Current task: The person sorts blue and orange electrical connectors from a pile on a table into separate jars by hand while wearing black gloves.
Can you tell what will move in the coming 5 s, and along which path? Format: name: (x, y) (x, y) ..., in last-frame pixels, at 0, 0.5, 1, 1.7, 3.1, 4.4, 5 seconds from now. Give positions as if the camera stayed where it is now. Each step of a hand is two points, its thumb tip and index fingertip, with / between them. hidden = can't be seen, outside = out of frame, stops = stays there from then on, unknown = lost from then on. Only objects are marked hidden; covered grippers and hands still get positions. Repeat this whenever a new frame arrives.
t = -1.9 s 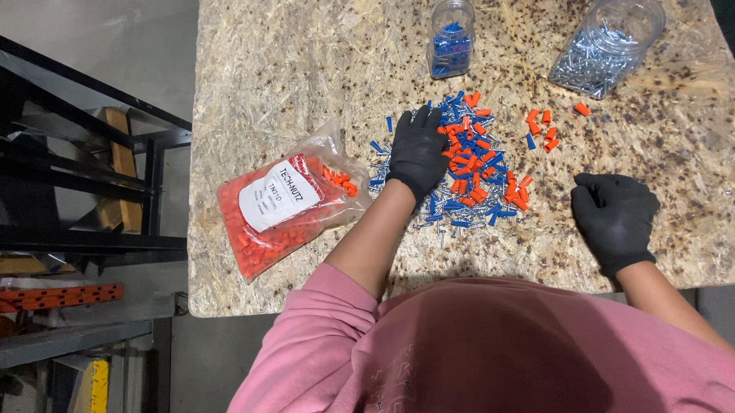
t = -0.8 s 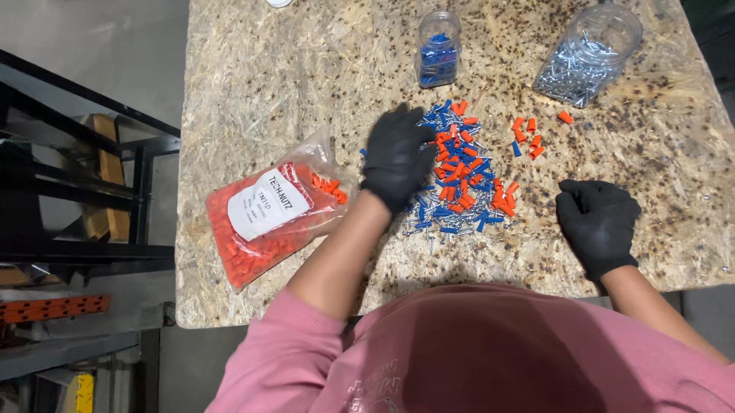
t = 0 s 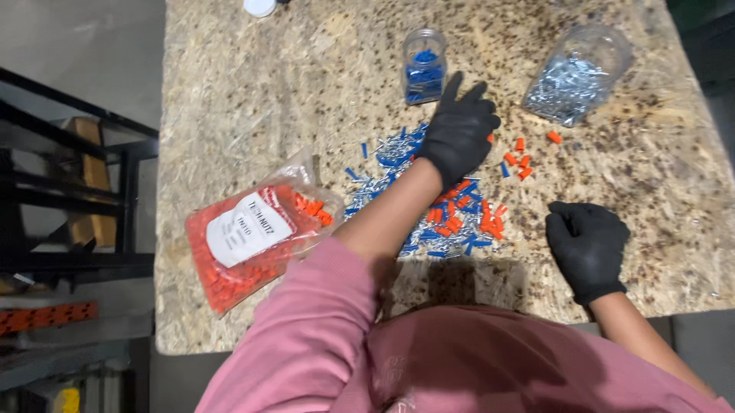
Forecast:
handful of orange connectors: (520, 159) (520, 159) (520, 159) (520, 159) (522, 161) hidden (337, 212)
left hand: (478, 134)/(493, 129) (308, 209)/(301, 186) (486, 150)/(486, 149) (487, 169)/(489, 155) (515, 145)/(543, 132) (491, 155)/(493, 160) (332, 193)/(338, 191)
right hand: (552, 214)/(550, 209) (550, 216)/(546, 210) (550, 217)/(548, 210) (552, 216)/(549, 210) (553, 214)/(549, 210) (554, 215)/(551, 209) (570, 212)/(572, 234)

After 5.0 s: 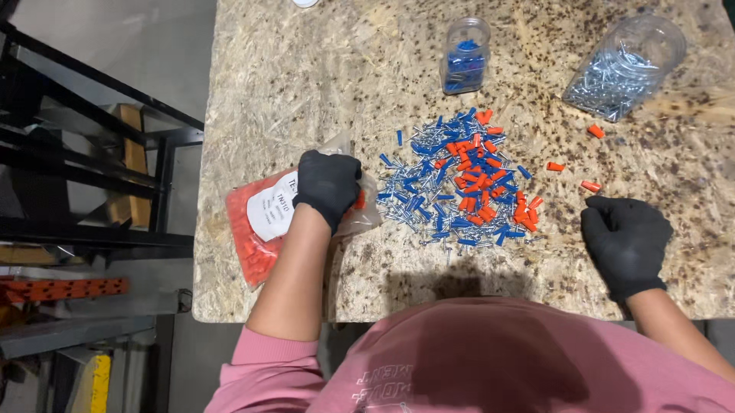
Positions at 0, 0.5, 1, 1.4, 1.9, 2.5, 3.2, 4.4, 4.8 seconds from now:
plastic bag of orange connectors: (287, 215) (287, 215) (287, 215) (287, 215) (274, 208) (236, 215) (278, 204) (264, 207) (264, 207)
orange wire connector: (590, 187) (563, 193) (362, 207) hidden hidden hidden hidden hidden hidden
left hand: (354, 179)/(359, 178) (354, 223)/(363, 216) (302, 249)/(326, 246) (287, 246)/(305, 249) (247, 268)/(295, 273) (236, 272)/(284, 251) (246, 255)/(269, 238) (358, 281)/(348, 254) (367, 272)/(359, 246)
right hand: (592, 212)/(593, 234) (572, 191)/(567, 179) (380, 203)/(371, 190) (347, 181)/(343, 168) (314, 164)/(335, 164) (216, 153)/(242, 148) (306, 155)/(324, 151) (560, 116)/(562, 111) (506, 142)/(506, 134)

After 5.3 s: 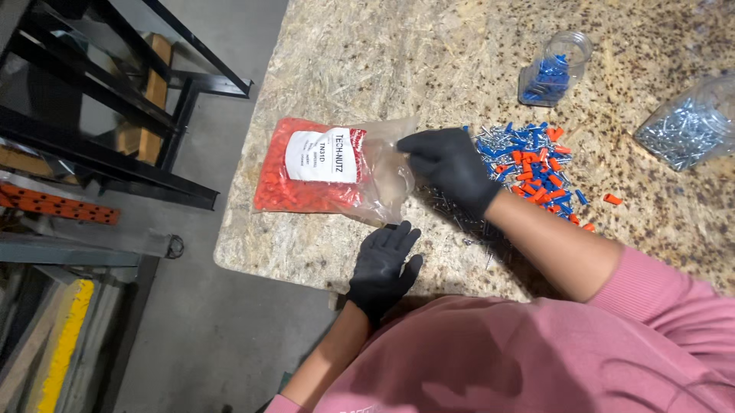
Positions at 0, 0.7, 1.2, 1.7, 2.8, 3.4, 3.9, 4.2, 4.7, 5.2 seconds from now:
orange wire connector: (613, 200) (613, 200) (613, 200) (613, 200) (496, 175) hidden hidden hidden hidden hidden
orange wire connector: hidden hidden hidden hidden hidden hidden (584, 238) (590, 208) (389, 181) hidden
right hand: (410, 157)/(402, 145) (558, 206)/(552, 183) (495, 176)/(496, 164) (468, 159)/(465, 143) (496, 179)/(494, 163) (573, 156)/(571, 141) (586, 240)/(588, 230) (587, 214)/(586, 204) (403, 182)/(395, 170) (593, 193)/(596, 182)

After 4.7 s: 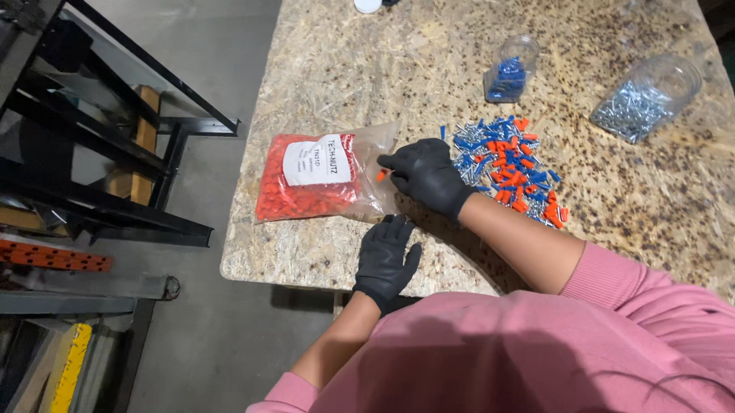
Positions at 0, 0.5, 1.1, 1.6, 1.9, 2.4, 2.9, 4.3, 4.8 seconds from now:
orange wire connector: hidden hidden hidden hidden hidden hidden hidden (523, 125) (483, 118)
right hand: (394, 175)/(385, 165) (563, 168)/(565, 159) (567, 220)/(563, 211) (525, 172)/(525, 165) (390, 177)/(385, 169) (537, 137)/(540, 124) (528, 140)/(533, 135) (523, 116)/(522, 108) (476, 128)/(483, 119)

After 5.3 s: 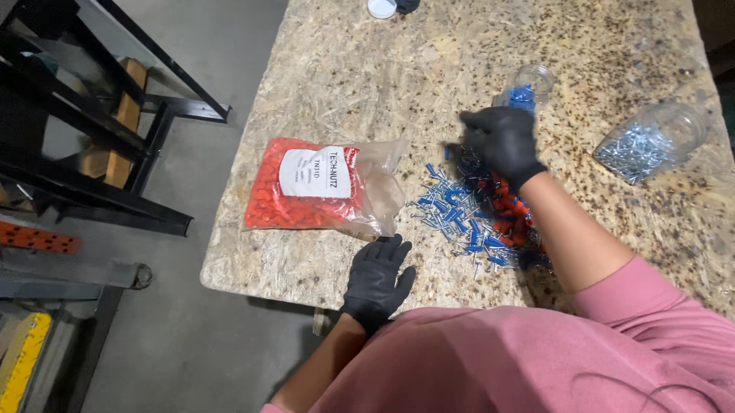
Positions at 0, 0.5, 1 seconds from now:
right hand: (464, 137)/(460, 123) (519, 151)/(524, 147) (517, 136)/(519, 128)

